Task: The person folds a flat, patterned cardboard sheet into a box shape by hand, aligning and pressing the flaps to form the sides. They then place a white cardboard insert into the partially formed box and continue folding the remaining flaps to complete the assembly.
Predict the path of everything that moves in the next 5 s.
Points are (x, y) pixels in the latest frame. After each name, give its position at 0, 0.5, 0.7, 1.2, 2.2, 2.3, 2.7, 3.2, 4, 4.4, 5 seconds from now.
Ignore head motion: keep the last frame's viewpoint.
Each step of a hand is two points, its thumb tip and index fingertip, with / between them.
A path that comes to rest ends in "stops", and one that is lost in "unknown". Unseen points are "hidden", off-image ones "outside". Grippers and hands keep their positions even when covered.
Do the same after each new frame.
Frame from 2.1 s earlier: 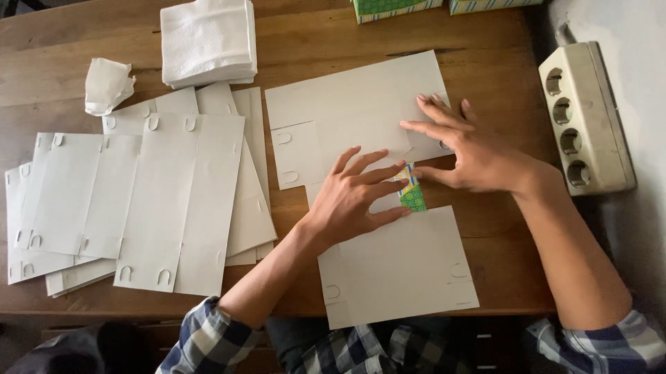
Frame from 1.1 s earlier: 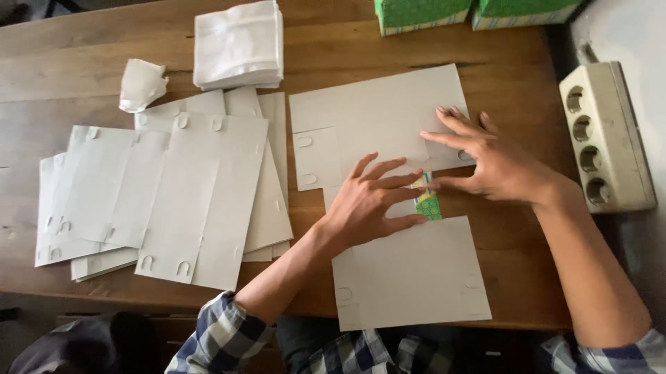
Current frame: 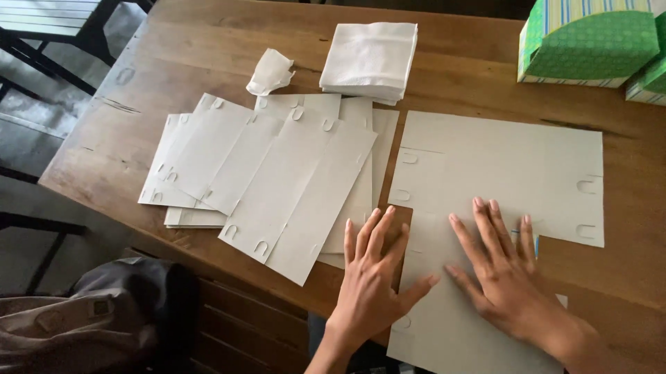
left hand: (436, 276)/(408, 228) (448, 295)/(434, 227) (466, 298)/(462, 234) (438, 222)/(445, 220) (444, 227)/(434, 204) (442, 233)/(436, 205) (440, 233)/(439, 203) (437, 247)/(446, 203) (441, 207)/(443, 196) (440, 209)/(443, 195) (442, 229)/(449, 195)
right hand: (450, 269)/(453, 215) (448, 266)/(437, 223) (454, 269)/(446, 223) (460, 258)/(450, 217) (447, 262)/(450, 217) (446, 262)/(451, 216) (443, 264)/(450, 211) (442, 265)/(449, 212) (441, 264)/(446, 208) (441, 260)/(446, 206) (442, 260)/(450, 204)

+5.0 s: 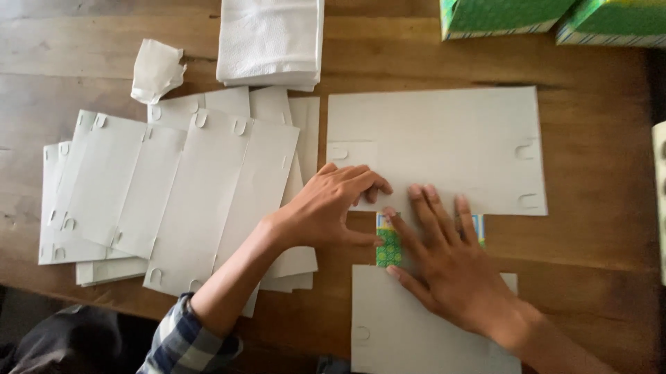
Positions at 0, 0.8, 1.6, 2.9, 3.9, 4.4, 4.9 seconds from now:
left hand: (383, 239)/(385, 197) (380, 233)/(383, 199) (379, 249)/(386, 200) (381, 242)/(391, 190) (378, 219)/(394, 186) (381, 230)/(396, 186) (377, 259)/(399, 181)

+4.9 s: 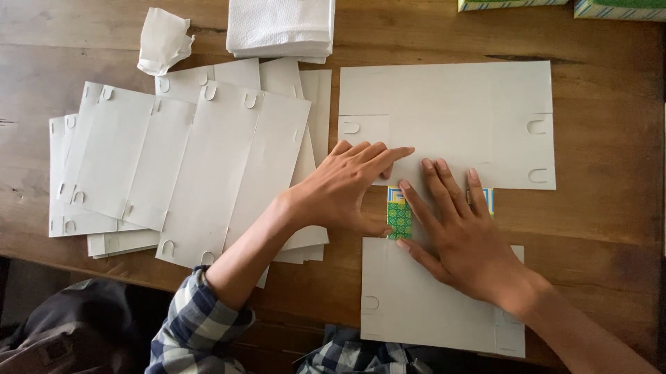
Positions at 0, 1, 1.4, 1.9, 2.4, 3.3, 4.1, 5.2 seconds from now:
green patterned cardboard box blank with white back: (442, 199) (444, 202) (441, 203) (489, 182) (437, 193) (427, 195) (445, 207) (447, 193)
left hand: (389, 230)/(413, 154) (392, 232)/(413, 152) (375, 177)/(392, 110) (330, 105)/(329, 74) (412, 213)/(401, 188) (364, 158)/(330, 164) (484, 272)/(498, 220) (485, 255)/(488, 211)
right hand: (400, 244)/(402, 184) (408, 219)/(426, 192) (386, 225)/(408, 223) (577, 189)/(567, 186) (505, 194)/(514, 220) (482, 210)/(503, 228) (496, 212)/(527, 232) (495, 210)/(505, 216)

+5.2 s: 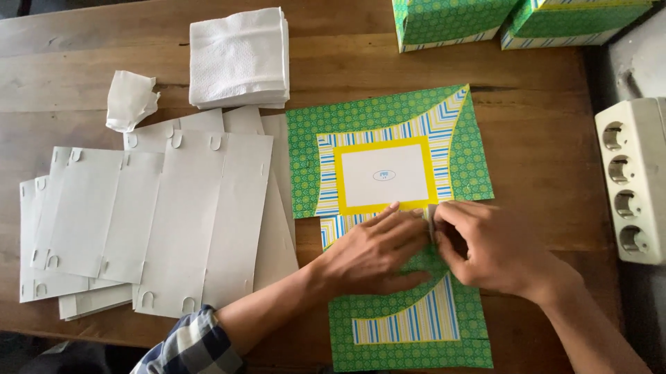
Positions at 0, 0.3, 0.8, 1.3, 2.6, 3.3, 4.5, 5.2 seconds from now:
green patterned cardboard box blank with white back: (393, 220) (395, 221) (391, 220) (392, 220) (391, 222) (390, 231) (374, 242) (375, 242)
left hand: (429, 279)/(430, 235) (431, 277)/(430, 231) (430, 255)/(428, 230) (430, 256)/(426, 230) (428, 259)/(424, 232) (336, 257)/(312, 229) (317, 321)/(288, 233) (275, 281)/(299, 235)
right hand: (439, 233)/(449, 238) (435, 233)/(438, 226) (438, 207)/(440, 161) (442, 241)/(437, 158) (440, 241)/(434, 160) (438, 266)/(374, 219) (405, 268)/(340, 246) (407, 267)/(339, 246)

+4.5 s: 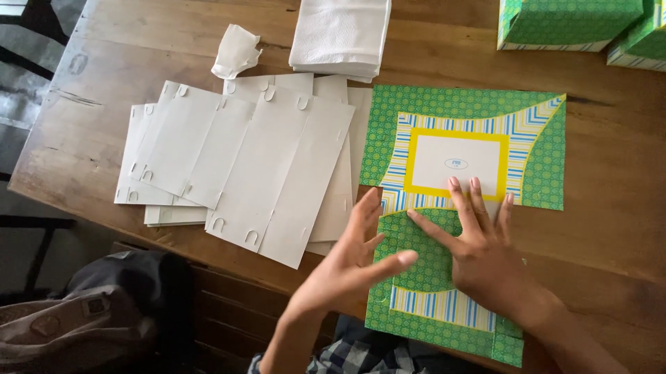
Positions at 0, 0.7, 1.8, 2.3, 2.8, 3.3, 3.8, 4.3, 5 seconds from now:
green patterned cardboard box blank with white back: (453, 211) (451, 212) (453, 210) (449, 208) (448, 207) (452, 205) (458, 212) (458, 216) (465, 217)
left hand: (408, 255)/(375, 187) (369, 218)/(378, 193) (355, 202)/(363, 178) (355, 202)/(373, 186) (328, 182)/(351, 170) (386, 200)/(382, 156) (394, 215)/(362, 165) (405, 218)/(403, 188) (422, 229)/(414, 193)
right hand: (466, 249)/(411, 213) (468, 248)/(410, 213) (457, 242)/(423, 204) (469, 244)/(422, 202) (473, 243)/(424, 200) (479, 231)/(435, 195) (466, 240)/(414, 203) (464, 241)/(409, 205) (427, 231)/(429, 201)

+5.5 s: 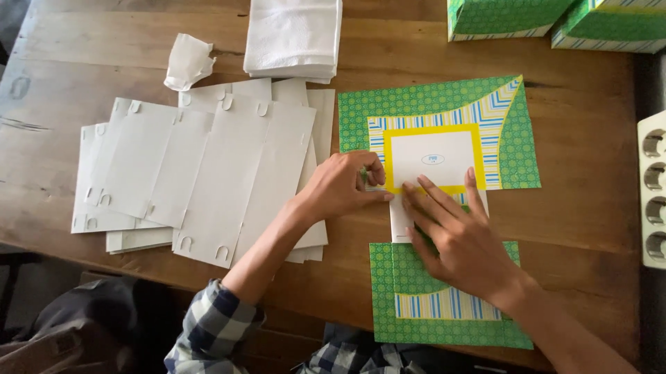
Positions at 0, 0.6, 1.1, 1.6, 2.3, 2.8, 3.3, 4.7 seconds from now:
left hand: (387, 198)/(378, 184) (390, 198)/(372, 185) (392, 205)/(377, 185) (397, 224)/(379, 185) (401, 244)/(386, 185) (288, 289)/(292, 325) unknown
right hand: (402, 233)/(399, 210) (395, 236)/(395, 198) (395, 238)/(396, 200) (395, 238)/(396, 200) (403, 241)/(396, 198) (405, 243)/(400, 203) (406, 243)/(403, 202) (402, 246)/(400, 204)

